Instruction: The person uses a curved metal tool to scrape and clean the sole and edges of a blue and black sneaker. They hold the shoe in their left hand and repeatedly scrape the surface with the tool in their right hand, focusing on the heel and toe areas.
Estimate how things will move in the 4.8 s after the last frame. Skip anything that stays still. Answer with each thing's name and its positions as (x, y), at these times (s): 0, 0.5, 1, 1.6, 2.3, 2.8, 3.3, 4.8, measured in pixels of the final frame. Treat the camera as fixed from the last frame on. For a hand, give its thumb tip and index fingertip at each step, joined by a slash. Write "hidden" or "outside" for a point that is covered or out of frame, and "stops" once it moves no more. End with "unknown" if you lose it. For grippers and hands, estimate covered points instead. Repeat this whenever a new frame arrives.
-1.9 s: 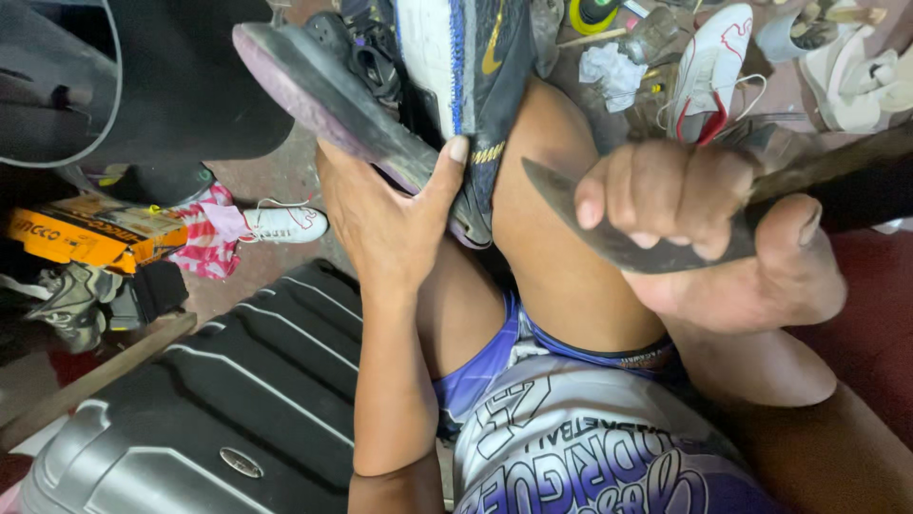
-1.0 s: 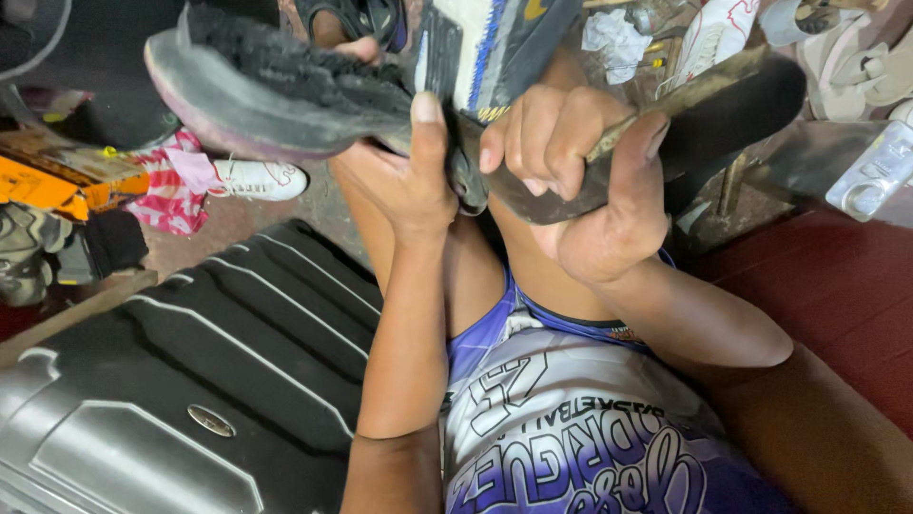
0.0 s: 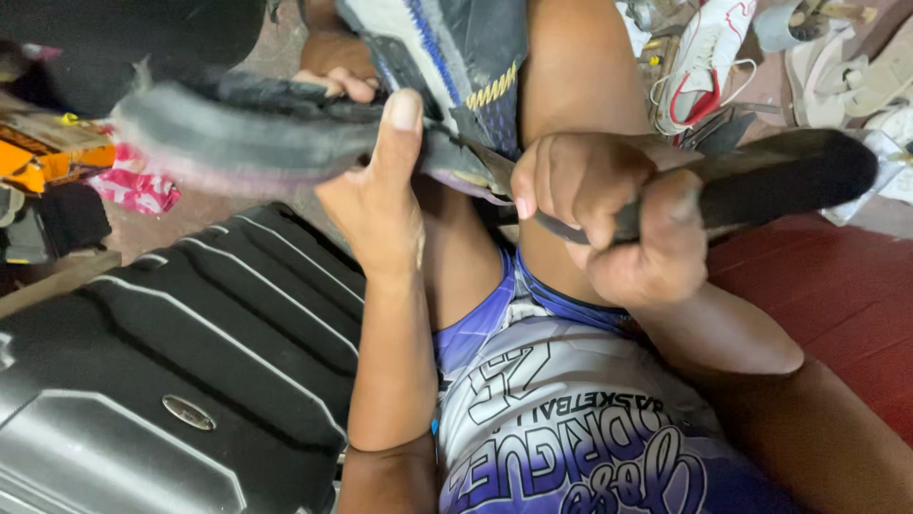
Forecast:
black and blue sneaker with peeling sole: (435, 79) (514, 44) (471, 69) (470, 78) (506, 82) (490, 81) (495, 68) (436, 67)
curved metal knife: (649, 207) (679, 123) (640, 154) (672, 216) (602, 214) (637, 234) (639, 156) (697, 314)
left hand: (404, 97)/(335, 78) (453, 145)/(461, 57) (459, 112)/(419, 93) (490, 122)/(425, 74) (502, 118)/(447, 63) (492, 80)/(413, 28) (494, 78)/(431, 29) (456, 156)/(449, 121)
right hand: (704, 168)/(612, 233) (712, 62)/(635, 169) (648, 150)/(600, 217) (732, 218)/(644, 271) (605, 226)/(562, 244) (680, 225)/(596, 257) (670, 138)/(582, 190) (762, 378)/(653, 344)

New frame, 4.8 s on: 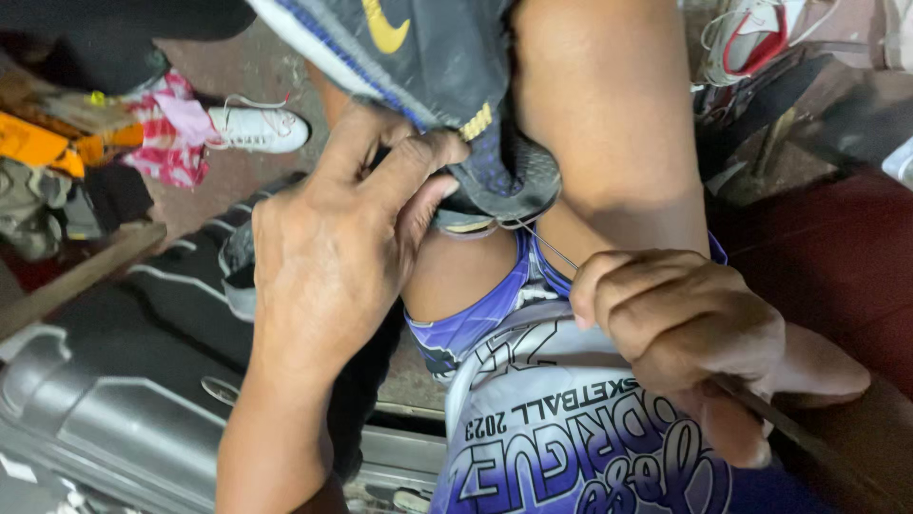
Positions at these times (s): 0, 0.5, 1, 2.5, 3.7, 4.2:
black and blue sneaker with peeling sole: (428, 86) (436, 85) (433, 82) (435, 86) (445, 97) (446, 87)
curved metal knife: (713, 374) (675, 360) (666, 377) (625, 328) (629, 304) (656, 360)
left hand: (455, 183)/(445, 147) (465, 165)/(450, 129) (466, 168)/(456, 127) (457, 173)/(460, 128) (478, 168)/(459, 150) (474, 154)/(432, 151)
right hand: (775, 474)/(664, 391) (714, 435)/(638, 371) (694, 471)/(625, 385) (632, 409)/(607, 337) (634, 366)/(606, 330) (657, 460)/(615, 376)

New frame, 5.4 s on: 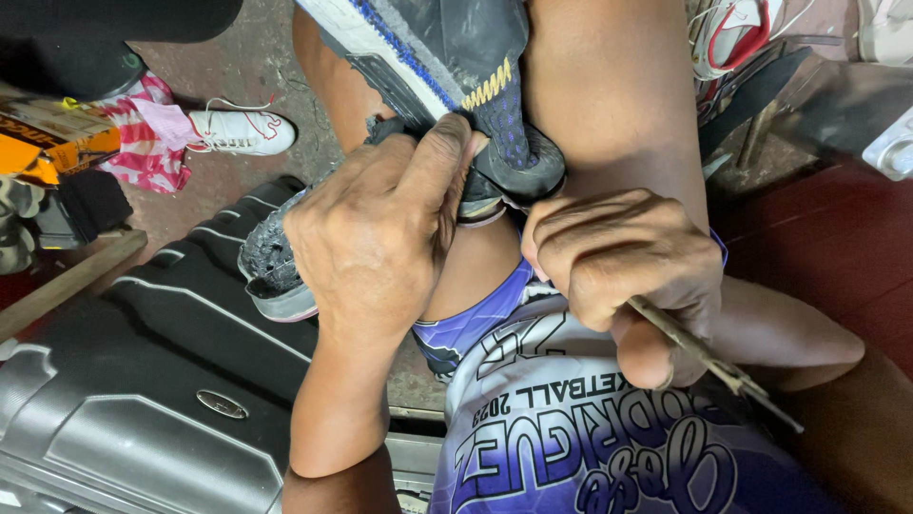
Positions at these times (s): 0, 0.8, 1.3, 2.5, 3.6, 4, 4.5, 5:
black and blue sneaker with peeling sole: (439, 71) (441, 77) (420, 67) (371, 83) (391, 90) (386, 91) (358, 80) (340, 108)
curved metal knife: (635, 303) (690, 196) (781, 253) hidden hidden hidden hidden hidden
left hand: (475, 143)/(456, 125) (480, 168)/(458, 157) (504, 224)/(457, 179) (496, 229)/(443, 191) (469, 217)/(449, 224) (484, 219)/(452, 218) (480, 198)/(445, 188) (475, 221)/(456, 229)
right hand: (675, 390)/(627, 322) (797, 173)/(639, 242) (873, 332)/(754, 318) (705, 29)/(705, 22) (459, 136)/(458, 129) (458, 143)/(469, 136) (467, 163)/(491, 120) (467, 124)/(509, 132)

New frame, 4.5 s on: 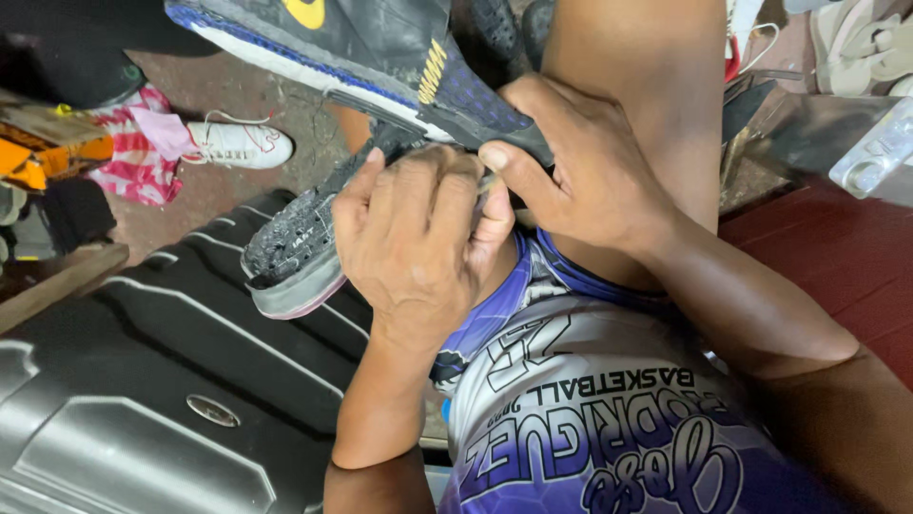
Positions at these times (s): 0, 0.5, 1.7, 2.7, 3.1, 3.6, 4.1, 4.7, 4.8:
black and blue sneaker with peeling sole: (392, 64) (369, 95) (399, 81) (378, 100) (400, 129) (536, 34) (533, 52) (539, 64) (523, 96)
left hand: (502, 175)/(469, 166) (494, 201)/(474, 210) (484, 180)/(481, 192) (401, 227)/(369, 200) (459, 220)/(449, 197) (504, 205)/(452, 195) (519, 237)/(470, 222) (500, 250)/(449, 229) (490, 279)/(433, 256)
right hand: (485, 149)/(508, 110) (485, 115)/(522, 125) (462, 95)/(492, 104) (480, 132)/(485, 103) (483, 207)/(490, 82) (530, 56)/outside (575, 24)/outside (595, 37)/(507, 17) (573, 89)/(482, 83)

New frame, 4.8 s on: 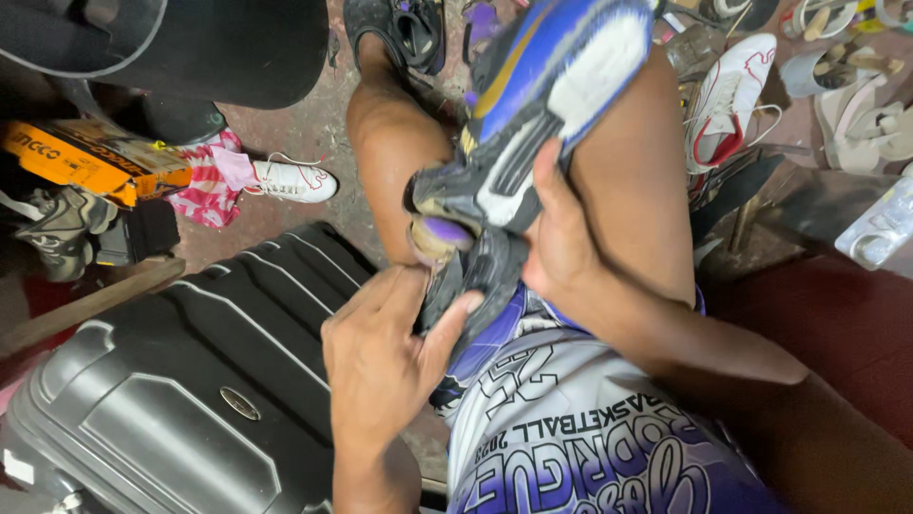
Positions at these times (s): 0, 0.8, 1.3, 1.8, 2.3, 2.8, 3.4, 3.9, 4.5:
black and blue sneaker with peeling sole: (516, 154) (449, 192) (430, 193) (440, 212) (434, 209) (444, 205) (440, 199) (438, 209) (443, 200)
curved metal knife: hidden hidden hidden hidden hidden hidden (557, 215) (576, 227) (544, 229)
left hand: (478, 298)/(432, 275) (395, 291)/(360, 274) (384, 301)/(359, 243) (415, 326)/(380, 273) (410, 326)/(370, 275) (419, 327)/(387, 274) (419, 334)/(381, 287) (397, 316)/(372, 275) (404, 322)/(381, 277)
right hand: (559, 150)/(490, 141) (490, 251)/(443, 263) (617, 133)/(621, 133) (587, 180)/(619, 155) (599, 197)/(625, 175) (661, 157)/(650, 172) (565, 219)/(532, 271) (576, 223)/(567, 276) (567, 227)/(519, 274)

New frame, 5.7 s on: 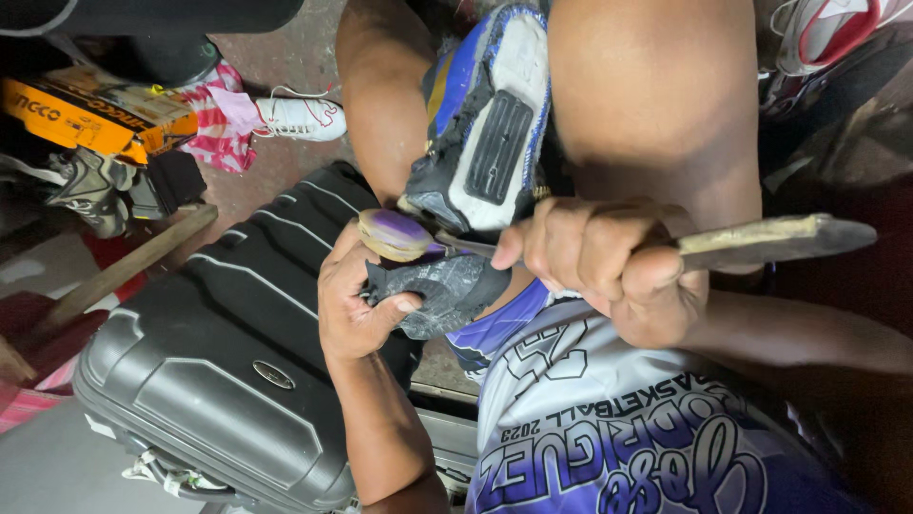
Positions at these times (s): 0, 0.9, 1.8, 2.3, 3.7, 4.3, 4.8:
black and blue sneaker with peeling sole: (482, 157) (480, 146) (468, 136) (492, 130) (498, 118) (470, 131) (416, 135)
curved metal knife: (649, 253) (648, 243) (606, 258) (610, 266) (649, 259) (657, 254) (644, 284)
left hand: (423, 304)/(407, 253) (409, 295)/(406, 232) (415, 248)/(393, 243) (431, 259)/(432, 236) (409, 253)/(377, 195) (457, 287)/(363, 232) (432, 279)/(356, 207)
right hand: (683, 261)/(608, 298) (749, 258)/(611, 282) (660, 288)/(571, 283) (676, 303)/(555, 287) (750, 290)/(591, 285) (760, 283)/(586, 277) (756, 331)/(578, 290)

